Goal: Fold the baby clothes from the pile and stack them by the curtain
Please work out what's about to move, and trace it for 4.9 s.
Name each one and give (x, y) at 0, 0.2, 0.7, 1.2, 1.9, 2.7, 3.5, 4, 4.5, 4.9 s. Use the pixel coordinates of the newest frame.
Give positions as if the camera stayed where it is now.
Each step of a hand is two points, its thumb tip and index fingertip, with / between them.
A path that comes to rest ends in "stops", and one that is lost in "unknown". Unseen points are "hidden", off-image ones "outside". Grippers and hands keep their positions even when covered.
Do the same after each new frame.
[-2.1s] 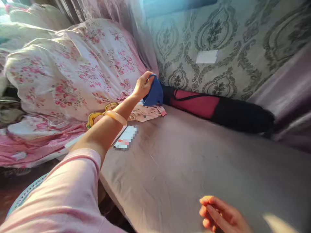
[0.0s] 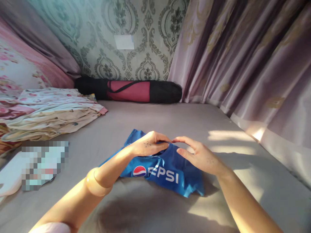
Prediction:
blue Pepsi T-shirt: (158, 168) (161, 170) (158, 168) (153, 167) (148, 117) (158, 110) (159, 107) (157, 107) (140, 170) (152, 176)
left hand: (171, 146)/(173, 148) (169, 143)/(165, 147) (141, 150)/(144, 144) (140, 138)/(139, 140) (113, 64)/(114, 59) (126, 48)/(126, 49) (134, 51)/(133, 51) (73, 48)/(78, 31) (114, 90)/(119, 87) (139, 125)/(139, 126)
right hand: (178, 150)/(173, 142) (169, 148)/(169, 150) (177, 143)/(179, 150) (178, 144)/(179, 148) (200, 77)/(197, 73) (203, 62)/(196, 67) (200, 59)/(195, 61) (263, 38)/(238, 40) (225, 69)/(212, 69) (171, 126)/(169, 127)

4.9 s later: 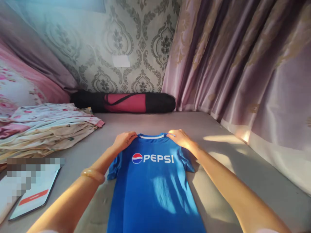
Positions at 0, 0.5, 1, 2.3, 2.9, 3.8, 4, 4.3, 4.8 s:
blue Pepsi T-shirt: (153, 188) (150, 177) (148, 162) (153, 166) (147, 163) (147, 161) (147, 162) stops
left hand: (138, 135)/(137, 137) (139, 130)/(138, 131) (138, 123)/(137, 125) (162, 128)/(164, 126) (139, 124)/(140, 126) (135, 125)/(134, 125) (136, 126)/(135, 125) (157, 129)/(161, 128) (166, 135)/(165, 129)
right hand: (168, 135)/(167, 136) (164, 133)/(163, 134) (160, 125)/(160, 125) (176, 132)/(177, 133) (161, 125)/(163, 128) (156, 124)/(157, 125) (160, 120)/(160, 123) (179, 130)/(181, 132) unknown

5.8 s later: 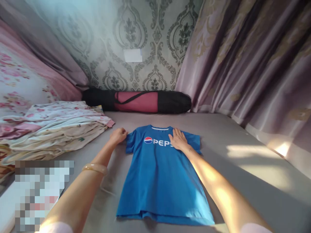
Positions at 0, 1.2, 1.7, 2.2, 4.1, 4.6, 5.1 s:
blue Pepsi T-shirt: (163, 168) (158, 168) (159, 168) (160, 170) (159, 175) stops
left hand: (127, 131)/(126, 132) (125, 131)/(120, 130) (120, 181)/(113, 186) (123, 209)/(122, 195) unknown
right hand: (169, 134)/(174, 129) (143, 133)/(144, 127) (196, 173)/(193, 175) (211, 217)/(199, 199) outside (164, 161)/(166, 149) (197, 211)/(189, 187)

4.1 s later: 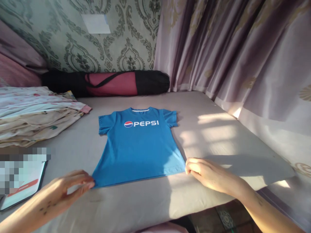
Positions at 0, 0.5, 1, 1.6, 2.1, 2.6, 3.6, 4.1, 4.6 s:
right hand: (191, 169)/(191, 178) (145, 134)/(147, 125) (170, 162)/(165, 148) (157, 137)/(158, 127) (150, 133)/(150, 127) (106, 142)/(112, 130) outside (157, 150)/(157, 138) (161, 121)/(159, 126)

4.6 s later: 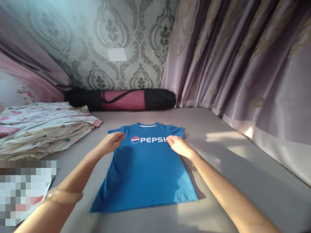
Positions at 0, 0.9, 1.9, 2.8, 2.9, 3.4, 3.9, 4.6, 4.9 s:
blue Pepsi T-shirt: (147, 164) (148, 159) (146, 164) (146, 164) (146, 164) (143, 164) (144, 161) (140, 163) (138, 164)
right hand: (168, 139)/(166, 143) (178, 128)/(177, 127) (160, 126)/(161, 122) (186, 171)/(190, 178) (187, 176)/(190, 181) (189, 190)/(187, 184) (181, 190)/(178, 176) (167, 200)/(162, 192) (180, 167)/(175, 171)

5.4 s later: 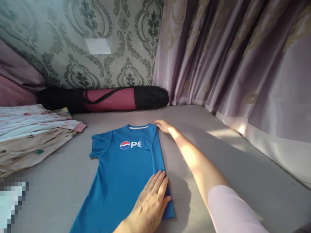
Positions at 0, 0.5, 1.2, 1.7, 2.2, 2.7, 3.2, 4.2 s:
left hand: (167, 198)/(170, 179) (171, 202)/(171, 178) (172, 203)/(168, 177) (166, 196)/(165, 176) (145, 180)/(153, 175) (140, 177)/(148, 172) (135, 173)/(142, 166) (86, 203)/(84, 209)
right hand: (157, 124)/(154, 124) (155, 126)/(156, 128) (145, 134)/(150, 127) (144, 133)/(147, 125) (138, 135)/(141, 129) (146, 134)/(148, 127) (145, 177)/(149, 159) (141, 135)/(147, 128)

